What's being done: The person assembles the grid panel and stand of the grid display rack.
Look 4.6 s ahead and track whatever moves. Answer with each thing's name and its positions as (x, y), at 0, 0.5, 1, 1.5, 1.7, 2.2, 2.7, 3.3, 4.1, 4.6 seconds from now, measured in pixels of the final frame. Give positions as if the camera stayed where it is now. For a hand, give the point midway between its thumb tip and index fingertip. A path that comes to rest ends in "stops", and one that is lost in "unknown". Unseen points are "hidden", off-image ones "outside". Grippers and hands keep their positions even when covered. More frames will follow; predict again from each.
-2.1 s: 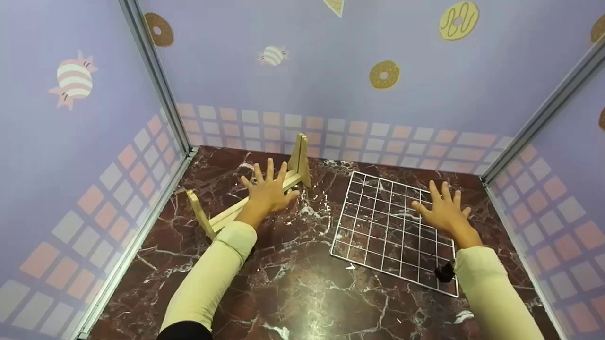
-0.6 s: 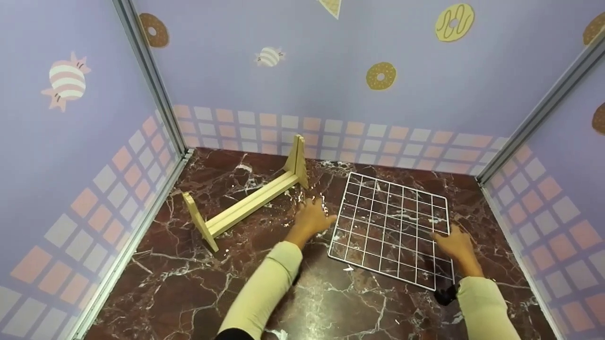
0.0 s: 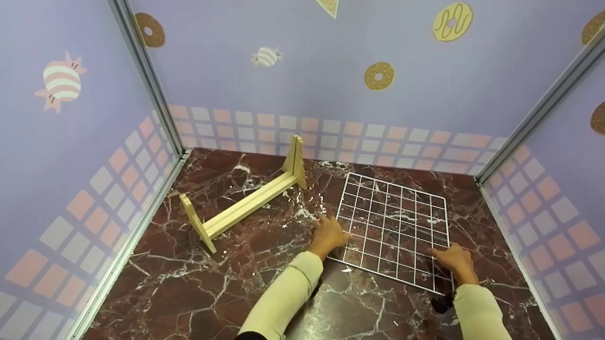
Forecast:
white wire grid panel: (390, 228) (391, 228) (391, 228) (390, 228) (390, 224) (388, 214) (391, 197) (394, 187) (394, 175) (395, 172)
left hand: (337, 221) (340, 230) (338, 231) (336, 230) (335, 226) (330, 217) (328, 205) (325, 196) (323, 184) (324, 181)
right hand: (437, 243) (436, 246) (436, 248) (435, 246) (435, 243) (433, 233) (437, 220) (439, 209) (441, 201) (444, 199)

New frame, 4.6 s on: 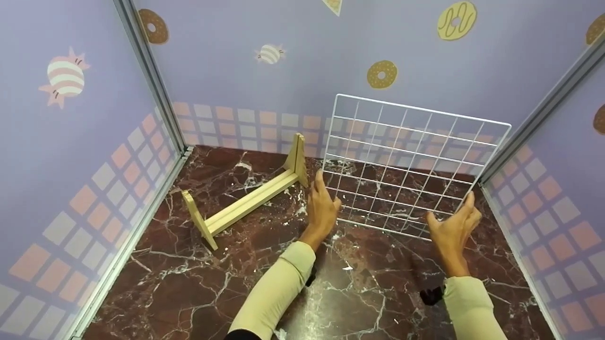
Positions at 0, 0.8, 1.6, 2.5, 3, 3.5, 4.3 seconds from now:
white wire grid panel: (397, 171) (406, 170) (415, 173) (417, 177) (427, 175) stops
left hand: (326, 179) (331, 179) (334, 181) (335, 184) (335, 182) (299, 174) (205, 168)
right hand: (446, 198) (410, 179) (390, 174) (393, 176) (401, 175) stops

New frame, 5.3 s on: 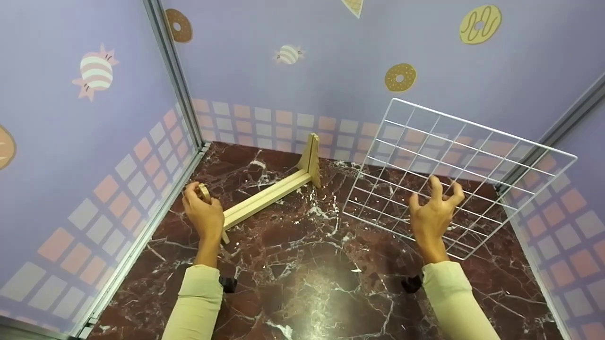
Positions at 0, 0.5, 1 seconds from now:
wooden rack stand: (268, 196) (275, 195) (288, 198)
left hand: (203, 188) (210, 184) (223, 181)

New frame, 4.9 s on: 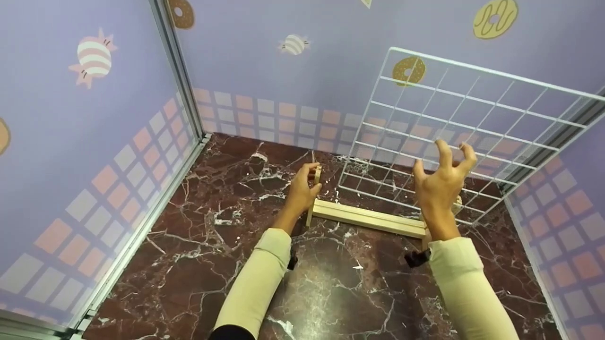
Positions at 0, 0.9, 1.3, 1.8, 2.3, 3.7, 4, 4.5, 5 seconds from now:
white wire grid panel: (452, 144) (437, 119) (428, 122) (427, 123) (422, 128) (418, 136) stops
left hand: (316, 171) (316, 171) (316, 171) (316, 171) (316, 171) (339, 112) stops
right hand: (426, 146) (410, 121) (401, 123) (400, 124) (398, 129) (391, 137) (392, 137) (408, 134) (477, 136)

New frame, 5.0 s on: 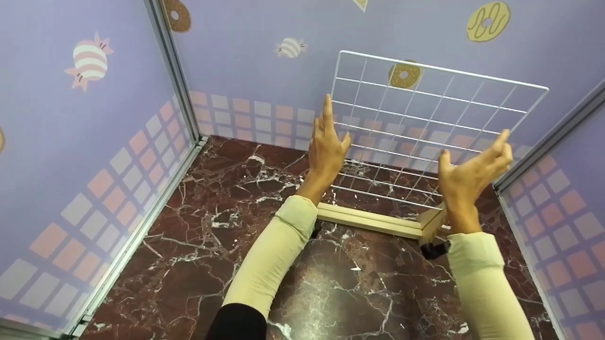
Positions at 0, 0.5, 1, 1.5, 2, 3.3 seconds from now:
white wire grid panel: (412, 138) (412, 138) (412, 139) (411, 140) (406, 152) (397, 172)
left hand: (335, 111) (335, 111) (335, 113) (333, 115) (332, 124) (327, 146)
right hand: (472, 137) (484, 137) (484, 137) (483, 138) (473, 147) (459, 170)

